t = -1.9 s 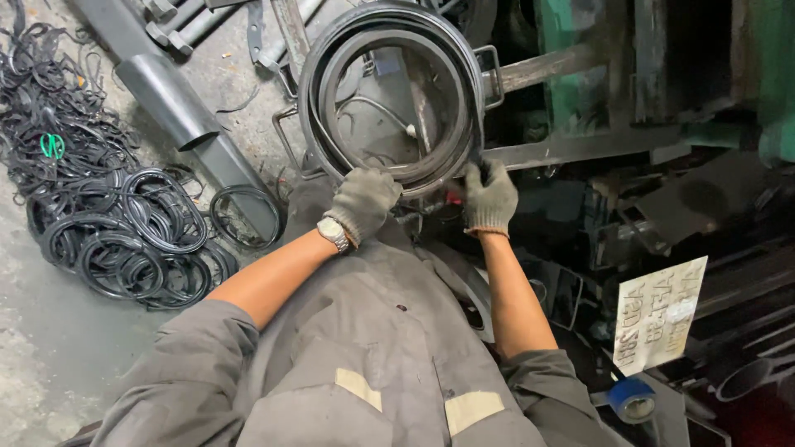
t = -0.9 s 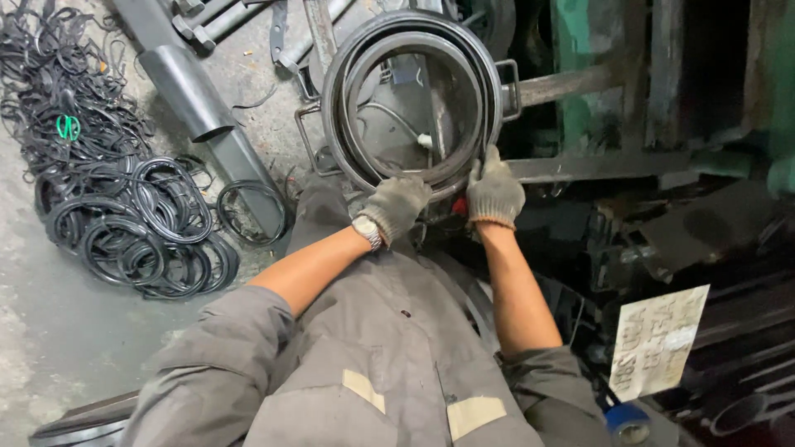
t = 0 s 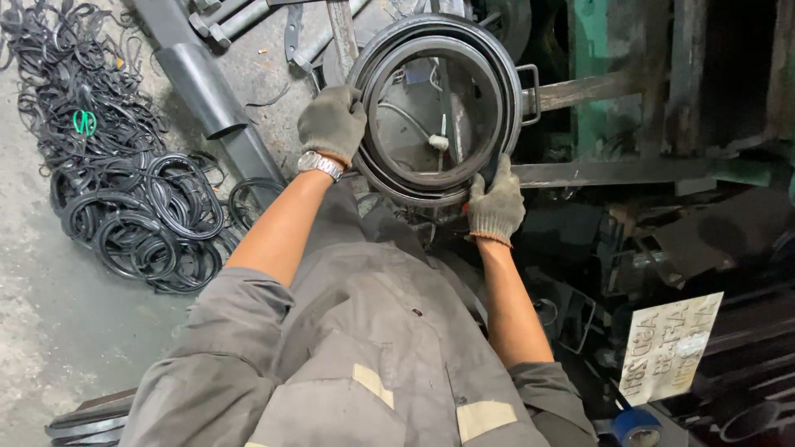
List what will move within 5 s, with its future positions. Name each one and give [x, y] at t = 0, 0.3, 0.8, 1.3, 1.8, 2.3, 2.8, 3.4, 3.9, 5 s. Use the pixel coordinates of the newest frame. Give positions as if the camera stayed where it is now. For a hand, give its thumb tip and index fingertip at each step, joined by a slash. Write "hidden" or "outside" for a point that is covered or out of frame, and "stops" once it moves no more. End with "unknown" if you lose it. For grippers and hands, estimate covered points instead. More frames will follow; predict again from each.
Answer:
black rubber strip: [432, 24] [434, 23] [445, 28] [457, 30] [470, 27] [456, 20] [443, 16] [456, 27] [462, 41] [558, 145]
left hand: [358, 104]/[354, 98] [367, 149]/[355, 135] [398, 196]/[400, 192] [428, 195]/[431, 191] [452, 211]/[451, 203] [452, 209]/[445, 204] [448, 211]/[445, 204] [449, 211]/[445, 204] [447, 216]/[447, 205] [452, 224]/[466, 217]
right hand: [475, 177]/[506, 153] [476, 177]/[507, 153] [479, 189]/[507, 170] [471, 208]/[489, 184] [461, 198]/[468, 196] [508, 124]/[515, 124] [510, 83]/[520, 81] [487, 164]/[499, 166] [458, 185]/[468, 193] [386, 425]/[381, 426]

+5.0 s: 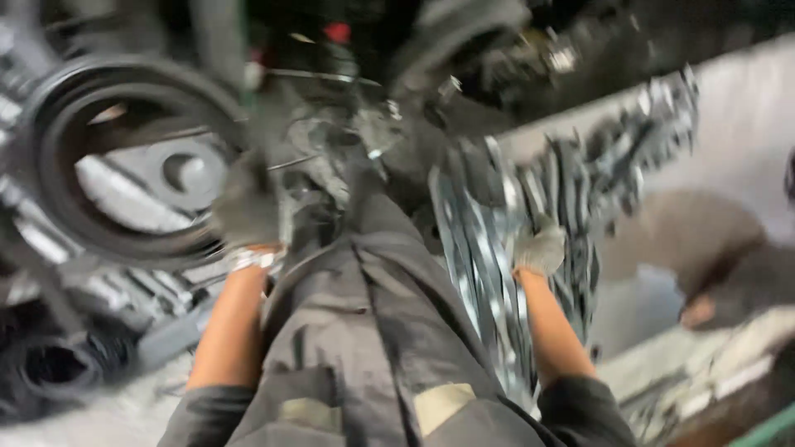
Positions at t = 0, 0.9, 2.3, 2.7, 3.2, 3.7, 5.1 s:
black rubber strip: [40, 118] [40, 118] outside outside outside outside hidden
large metal scissors: [532, 214] [619, 213] [269, 143] [273, 132] [265, 138] [313, 102] [643, 187]
left hand: [270, 170]/[259, 153] [283, 173]/[264, 155] [249, 188]/[242, 182] [248, 186]/[247, 185] [247, 182]/[246, 183] [250, 190]/[249, 188] [212, 145]/[213, 148]
right hand: [522, 222]/[525, 223] [581, 234]/[595, 237] [268, 169]/[304, 121] [274, 156]/[315, 94] [273, 161]/[328, 116] [328, 100]/[344, 69] [615, 201]/[615, 196]

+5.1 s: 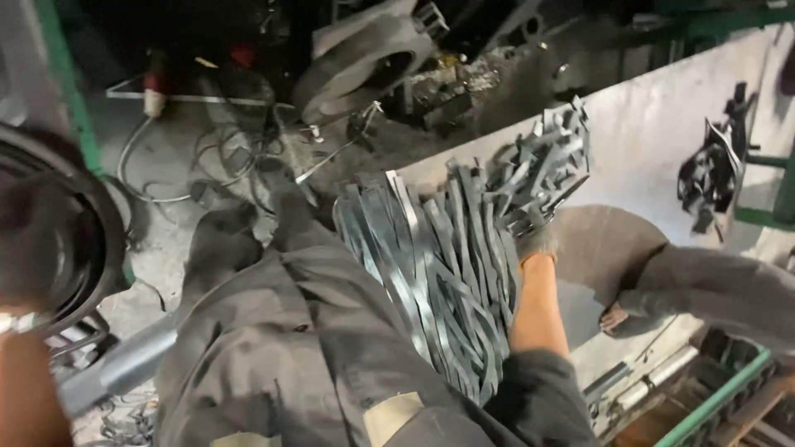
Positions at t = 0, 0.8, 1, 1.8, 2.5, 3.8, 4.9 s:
large metal scissors: [544, 209] [183, 188] [166, 185] [180, 183] [159, 180] [160, 185] [166, 188]
left hand: [56, 201]/[62, 202] [42, 254]/[2, 177] [38, 241]/[3, 184] [45, 244]/[9, 192] [30, 230]/[3, 198] [22, 191]/outside [9, 205]/outside
right hand: [522, 222]/[522, 217] [180, 235]/[180, 182] [165, 230]/[161, 181] [189, 223]/[183, 190] [153, 210]/[142, 177] [153, 226]/[159, 183] [166, 216]/[165, 180]

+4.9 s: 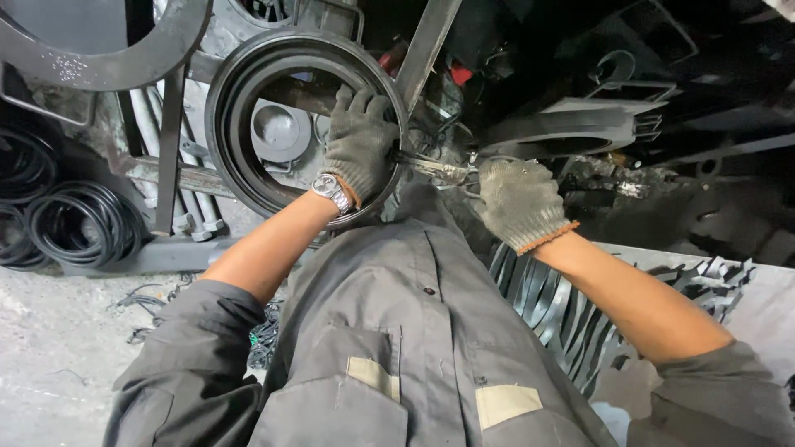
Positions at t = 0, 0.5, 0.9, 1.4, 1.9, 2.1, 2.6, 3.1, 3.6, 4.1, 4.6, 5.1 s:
black rubber strip: [226, 87] [222, 90] [241, 72] stops
large metal scissors: [455, 174] [450, 188] [439, 182] [447, 185] [445, 185] [442, 189] [529, 230] [612, 332] [625, 353] stops
dark gray rubber strip: hidden hidden hidden hidden hidden hidden hidden [546, 388] [546, 388] [543, 396] [540, 404] [564, 420]
left hand: [401, 147]/[397, 132] [373, 123]/[381, 99] [338, 104]/[324, 73] [224, 150]/[201, 117] [282, 209]/[235, 195] [313, 215]/[262, 201] [307, 210]/[298, 209] [546, 247]/[551, 229] [575, 276]/[568, 264] [568, 284]/[554, 270] [568, 291]/[553, 273] [586, 329]/[570, 313]
right hand: [477, 204]/[499, 181] [450, 204]/[488, 201] [451, 210]/[491, 197] [461, 201]/[492, 188] [457, 203]/[489, 188] [457, 207]/[483, 189] [514, 251]/[524, 247] [576, 342]/[586, 343] [619, 361]/[635, 367] [621, 376]/[629, 378] [561, 407]/[565, 414] [590, 405]/[600, 393]

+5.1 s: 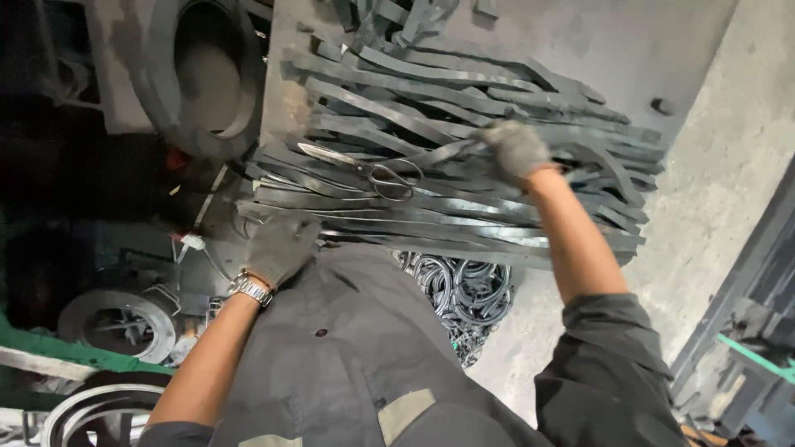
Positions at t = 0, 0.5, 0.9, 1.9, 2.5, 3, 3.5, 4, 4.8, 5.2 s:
dark gray rubber strip: [547, 144] [540, 122] [498, 114] outside outside outside [45, 430] [54, 424] [58, 428] [60, 424]
left hand: [319, 225]/[313, 222] [291, 233]/[289, 228] [350, 261]/[250, 151] outside outside outside outside outside outside outside
right hand: [481, 164]/[474, 137] [512, 142]/[540, 119] [445, 238]/[492, 141] [24, 411]/[30, 376] [67, 438]/[44, 424] [49, 443]/[30, 426] [125, 420]/[110, 405] [151, 424]/[142, 400] [176, 419]/[178, 390] [171, 430]/[181, 400]

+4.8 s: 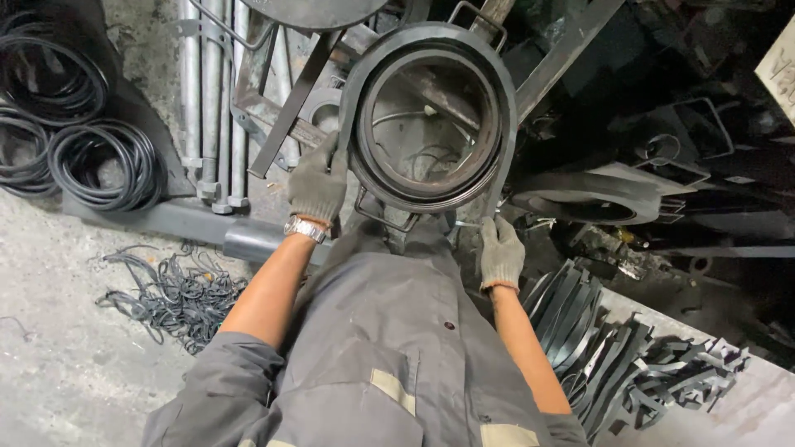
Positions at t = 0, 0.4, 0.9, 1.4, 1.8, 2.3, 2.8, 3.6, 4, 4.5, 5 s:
large metal scissors: hidden hidden hidden hidden hidden hidden hidden [600, 366] [586, 344] [484, 286] [452, 267]
dark gray rubber strip: [441, 31] [437, 30] [443, 35] [379, 52] [390, 46] [403, 42] [371, 69] [482, 154] [481, 54] [375, 83] [363, 80]
left hand: [342, 153]/[335, 134] [362, 157]/[340, 168] [381, 180]/[360, 187] [379, 181]/[375, 200] [382, 185]/[382, 202] [405, 202]/[385, 205] [417, 211]/[405, 205] [415, 226]/[413, 224] [423, 226]/[425, 219] [424, 219]/[420, 211] [412, 223]/[418, 206]
right hand: [486, 221]/[496, 218] [482, 217]/[487, 217] [473, 215]/[461, 225] [449, 200]/[434, 227] [435, 197]/[424, 217] [436, 197]/[427, 225] [438, 198]/[426, 220] [585, 380]/[599, 390] [588, 387]/[587, 407] [490, 313]/[501, 312] [448, 287]/[463, 299]

